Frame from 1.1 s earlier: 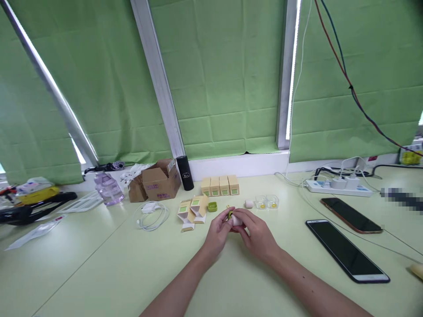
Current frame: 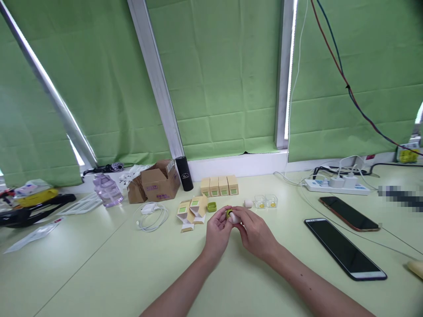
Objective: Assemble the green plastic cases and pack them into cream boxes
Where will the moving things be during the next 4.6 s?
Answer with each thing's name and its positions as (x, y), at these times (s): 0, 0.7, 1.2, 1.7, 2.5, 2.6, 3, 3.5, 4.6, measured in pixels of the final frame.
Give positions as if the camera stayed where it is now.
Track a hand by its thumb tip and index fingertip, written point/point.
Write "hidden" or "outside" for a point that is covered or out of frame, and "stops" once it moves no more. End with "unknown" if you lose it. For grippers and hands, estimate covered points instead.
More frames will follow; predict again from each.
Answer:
left hand: (236, 216)/(232, 207) (240, 221)/(235, 209) (240, 219)/(236, 210) (239, 219)/(235, 210) (239, 219)/(235, 210) (239, 218)/(235, 209) (237, 218)/(234, 207) (230, 215)/(228, 206) (230, 226)/(235, 212)
right hand: (239, 221)/(230, 213) (241, 225)/(231, 213) (241, 223)/(231, 216) (240, 223)/(230, 217) (240, 223)/(231, 217) (240, 222)/(230, 216) (239, 225)/(233, 208) (239, 220)/(237, 207) (240, 210)/(238, 214)

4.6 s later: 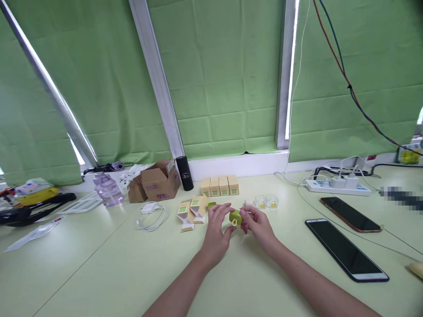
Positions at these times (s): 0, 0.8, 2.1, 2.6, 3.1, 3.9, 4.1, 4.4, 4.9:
green case lid with white insert and yellow ring: (235, 217) (230, 212) (220, 208) (219, 208) (219, 208) (221, 208) (224, 209) (227, 211) (230, 213)
clear plastic case base: (272, 202) (272, 202) (265, 196) (235, 225) (236, 218) (236, 221) stops
left hand: (231, 226)/(235, 212) (231, 216)/(228, 209) (215, 204)/(223, 210) (215, 204)/(222, 211) (214, 205)/(221, 209) (217, 206)/(223, 211) (220, 207)/(225, 214) (223, 208)/(228, 215) (227, 211)/(229, 216)
right hand: (241, 210)/(239, 214) (248, 206)/(247, 208) (267, 201)/(264, 199) (240, 232)/(237, 215) (239, 218)/(237, 212) (240, 217)/(236, 210) (239, 221)/(236, 210) stops

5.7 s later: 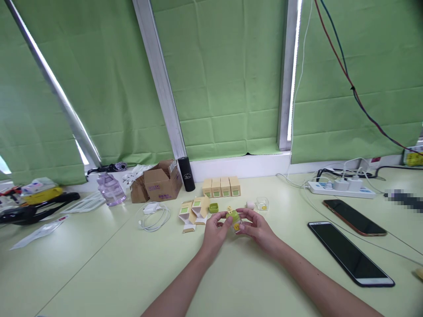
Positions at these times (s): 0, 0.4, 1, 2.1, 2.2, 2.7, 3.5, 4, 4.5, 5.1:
green case lid with white insert and yellow ring: (234, 217) (234, 217) (236, 214) (239, 212) (239, 213) (236, 217) (233, 225) stops
clear plastic case base: (237, 225) (237, 226) (238, 222) (242, 217) (242, 218) (238, 224) (234, 232) stops
left hand: (233, 217)/(231, 214) (232, 216)/(231, 213) (235, 222)/(231, 210) (237, 223)/(232, 209) (237, 222)/(231, 208) (239, 223)/(232, 209) (233, 236)/(235, 218) (231, 229)/(232, 216) (188, 215)/(184, 221) (187, 211)/(187, 214)
right hand: (239, 225)/(237, 212) (238, 227)/(237, 212) (241, 219)/(241, 207) (247, 213)/(242, 206) (247, 212)/(242, 206) (242, 222)/(243, 205) (247, 211)/(249, 204) stops

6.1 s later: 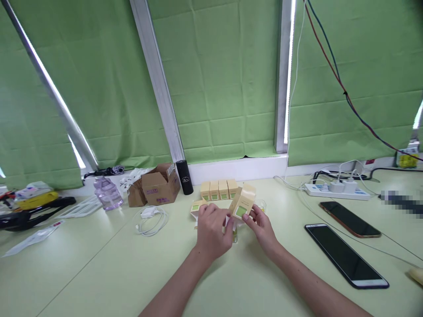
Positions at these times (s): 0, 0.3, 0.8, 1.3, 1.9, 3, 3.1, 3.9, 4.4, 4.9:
cream box with green label: (243, 203) (244, 205) (237, 221) (232, 221) (220, 209) (228, 206) (228, 206) (232, 211) stops
left hand: (232, 218)/(232, 220) (233, 217)/(231, 199) (228, 225)/(231, 209) (226, 224)/(226, 217) (226, 221)/(219, 205) (226, 217)/(226, 202) (226, 216)/(226, 201) (231, 222)/(228, 207) stops
right hand: (243, 214)/(241, 204) (243, 217)/(242, 204) (246, 227)/(243, 209) (246, 226)/(239, 215) (246, 223)/(244, 207) (245, 227)/(234, 215) (245, 226)/(234, 214) (243, 221)/(237, 209) stops

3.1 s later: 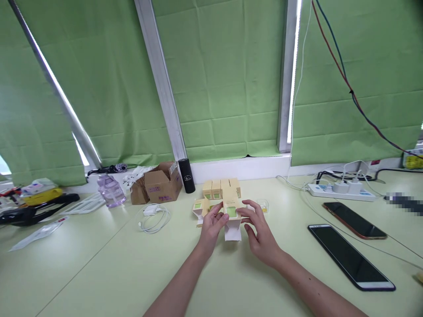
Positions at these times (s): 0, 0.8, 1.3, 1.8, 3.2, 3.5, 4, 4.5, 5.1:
cream box with green label: (231, 204) (235, 209) (235, 210) (235, 211) (238, 210) (235, 211) stops
left hand: (229, 215)/(229, 200) (234, 221)/(230, 205) (233, 218)/(230, 207) (232, 218)/(231, 207) (243, 236)/(232, 202) (236, 223)/(230, 205) unknown
right hand: (248, 225)/(237, 213) (245, 220)/(240, 208) (244, 221)/(239, 208) (243, 220)/(239, 208) (245, 215)/(242, 206) (245, 217)/(240, 208) (244, 221)/(239, 210) stops

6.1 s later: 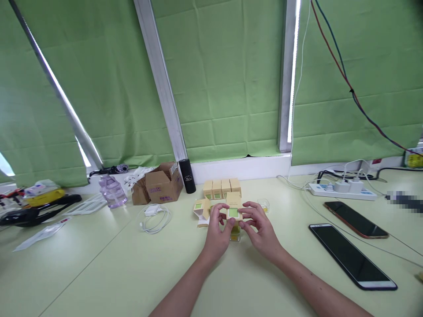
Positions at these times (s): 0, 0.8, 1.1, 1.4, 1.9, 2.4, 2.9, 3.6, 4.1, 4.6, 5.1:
green case lid with white insert and yellow ring: (236, 230) (236, 230) (236, 230) (233, 228) (242, 219) (248, 217) (248, 217) (251, 204) (242, 211) stops
clear plastic case base: (235, 238) (235, 238) (235, 238) (233, 237) (241, 226) (247, 224) (248, 224) (246, 204) (234, 211) (236, 212) (237, 217)
cream box with green label: (234, 210) (232, 202) (225, 205) (217, 205) (223, 212) (235, 226) (236, 226) (235, 226) (236, 229) stops
left hand: (232, 216)/(229, 209) (234, 219)/(227, 202) (230, 215)/(222, 202) (221, 208)/(215, 204) (224, 214)/(217, 204) (234, 225)/(228, 211) (230, 216)/(229, 213) (228, 220)/(228, 208) (230, 220)/(230, 207) (228, 222)/(230, 208) (224, 226)/(229, 209)
right hand: (242, 220)/(238, 213) (239, 227)/(234, 213) (239, 235)/(232, 213) (239, 234)/(230, 218) (249, 227)/(242, 216) (253, 224)/(247, 213) (253, 224)/(247, 214) (254, 210)/(254, 199) (247, 220)/(243, 205) stops

